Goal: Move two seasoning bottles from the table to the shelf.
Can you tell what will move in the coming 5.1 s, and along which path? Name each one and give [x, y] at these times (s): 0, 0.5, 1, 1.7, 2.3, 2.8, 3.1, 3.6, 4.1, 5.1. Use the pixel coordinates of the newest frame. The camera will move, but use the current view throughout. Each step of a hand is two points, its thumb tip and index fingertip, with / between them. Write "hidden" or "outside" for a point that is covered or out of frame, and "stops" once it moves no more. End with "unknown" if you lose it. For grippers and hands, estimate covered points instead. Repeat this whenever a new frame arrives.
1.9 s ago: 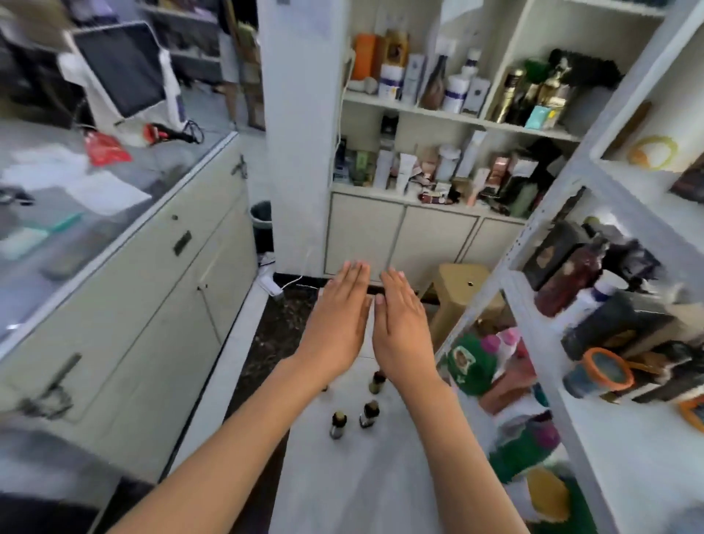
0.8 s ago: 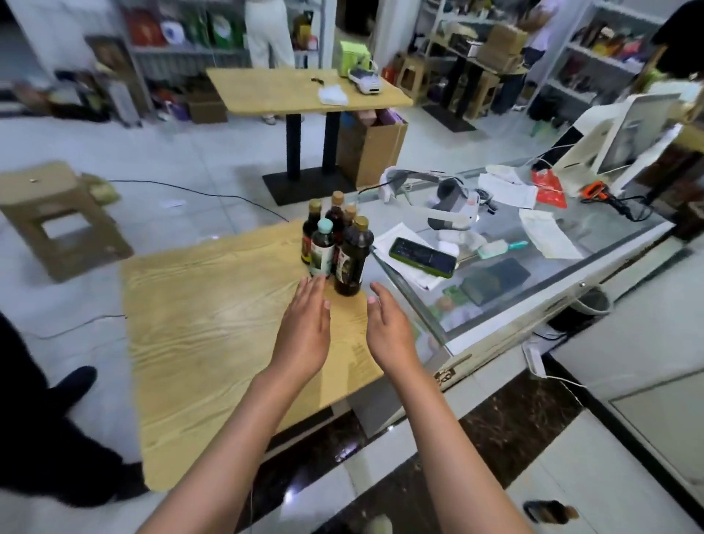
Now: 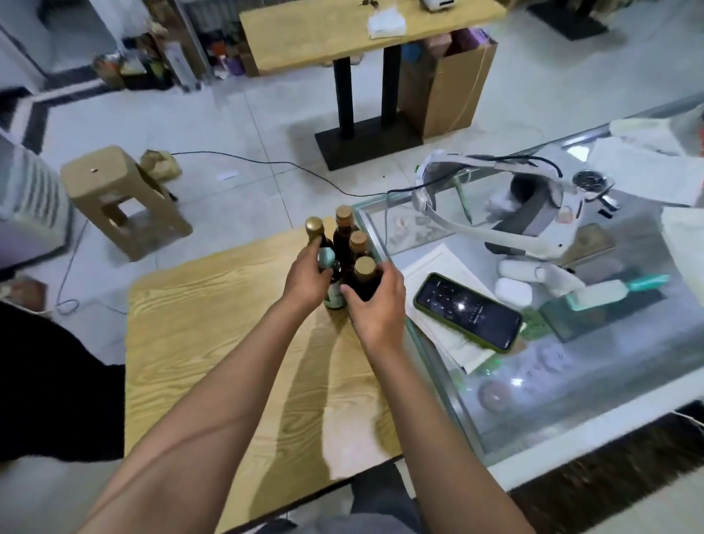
dark bottle with teal cap: [332, 282] [326, 297] [319, 320] [410, 451] hidden hidden hidden hidden hidden hidden
large dark vinegar bottle with white label: [364, 284] [359, 286] [355, 310] [480, 519] hidden hidden hidden hidden hidden hidden
left hand: [328, 272]/[323, 239] [334, 277]/[316, 271] [329, 309]/[321, 290] [452, 501]/[467, 440] unknown
right hand: [343, 285]/[376, 265] [337, 281]/[363, 262] [335, 283]/[348, 272] [494, 528]/[525, 494] unknown

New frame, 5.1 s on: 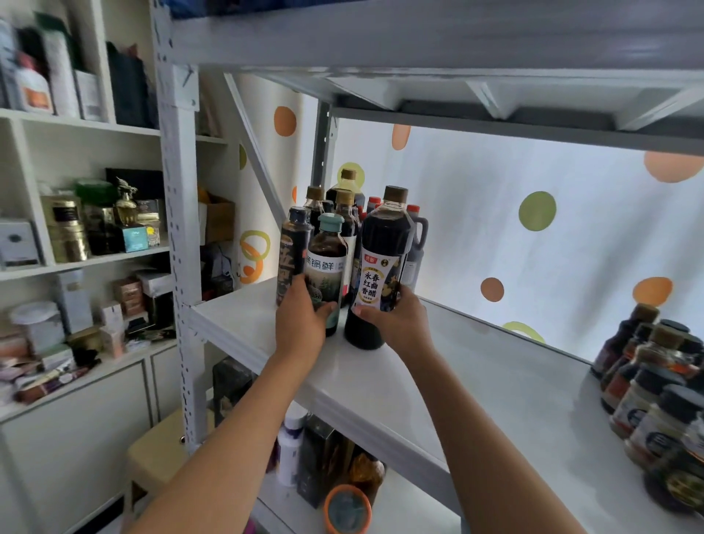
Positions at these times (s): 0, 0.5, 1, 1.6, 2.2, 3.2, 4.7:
dark bottle with teal cap: [326, 273] [319, 265] [320, 263] [321, 255] stops
large dark vinegar bottle with white label: [380, 268] [371, 255] stops
left hand: [334, 302]/[312, 275] [323, 299]/[298, 275] [320, 297]/[292, 274] [334, 336]/[307, 311] outside unknown
right hand: [355, 308]/[378, 289] [349, 291]/[369, 276] [350, 292]/[375, 278] [365, 359]/[368, 364] outside unknown

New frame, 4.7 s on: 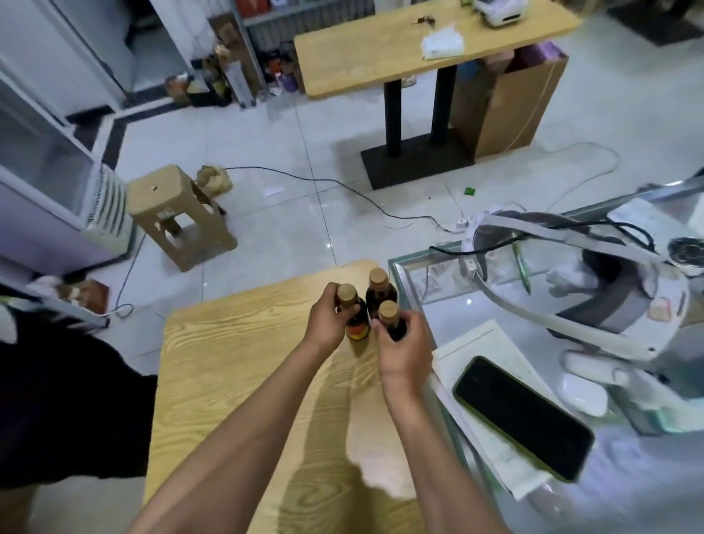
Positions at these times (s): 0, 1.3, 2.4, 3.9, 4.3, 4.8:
dark bottle with red and yellow label: [353, 314] outside hidden hidden hidden hidden
sesame oil bottle with red label: [391, 324] outside hidden hidden hidden hidden
left hand: [356, 309]/[348, 299] outside unknown
right hand: [374, 317]/[392, 314] outside unknown

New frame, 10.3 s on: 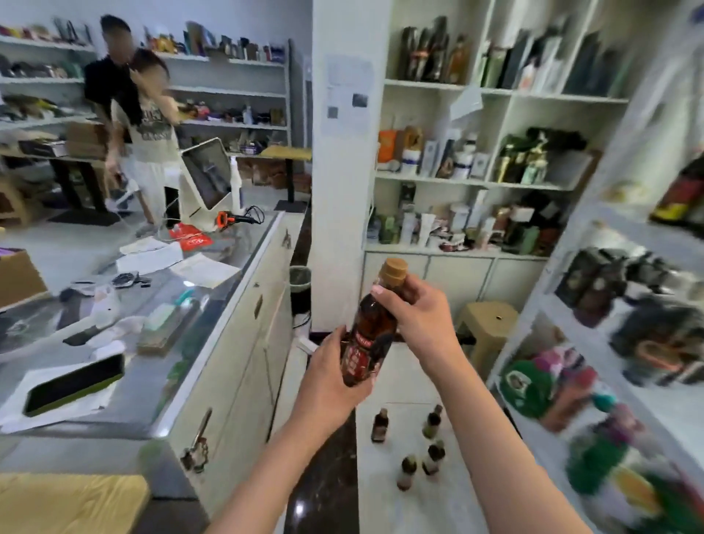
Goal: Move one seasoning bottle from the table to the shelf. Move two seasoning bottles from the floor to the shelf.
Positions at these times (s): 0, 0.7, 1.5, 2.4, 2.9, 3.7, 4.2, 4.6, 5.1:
sesame oil bottle with red label: [371, 327] [688, 286] [703, 171] outside outside stops
left hand: [382, 376]/[360, 326] [682, 345]/[669, 302] [695, 206]/[680, 184] [700, 215]/[680, 200] [666, 241]/[669, 231] [490, 281]/[490, 263] [429, 327]/[424, 306] [424, 358]/[420, 343] [421, 423]/[414, 416]
right hand: [375, 291]/[375, 285] [670, 304]/outside [694, 177]/outside outside [686, 256]/[698, 251] [504, 279]/[507, 266] [441, 328]/[439, 318] [443, 351]/[441, 350] [436, 410]/[435, 413]

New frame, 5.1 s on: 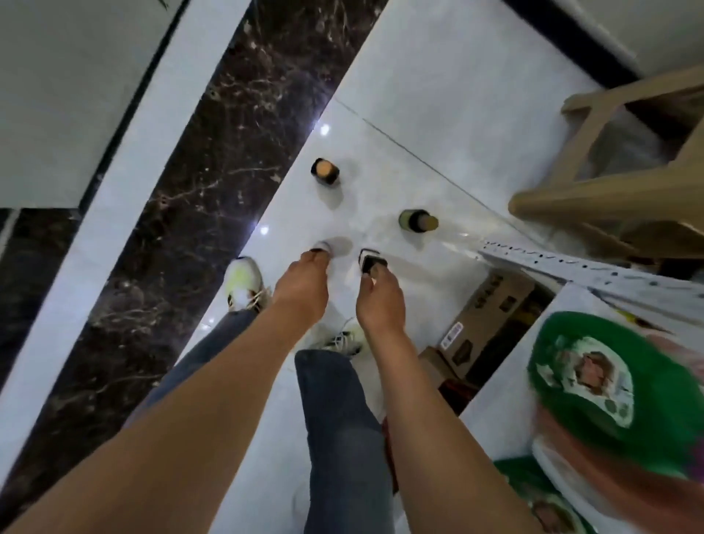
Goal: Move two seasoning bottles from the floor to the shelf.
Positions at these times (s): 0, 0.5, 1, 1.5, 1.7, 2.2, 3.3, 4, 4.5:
round soy sauce bottle with grey and red label: [320, 251] [320, 257] [319, 260] [296, 289] [310, 298] hidden hidden hidden hidden
square soy sauce bottle with cream label: [372, 262] [370, 261] [361, 274] [372, 325] [431, 393] hidden hidden hidden hidden
left hand: [316, 278]/[324, 249] [325, 269]/[315, 257] [306, 270]/[310, 262] [294, 313]/[280, 298] [284, 383]/[260, 362] unknown
right hand: [369, 273]/[376, 265] [367, 263]/[379, 263] [364, 289]/[370, 281] [370, 352]/[388, 333] [433, 484]/[526, 476] unknown

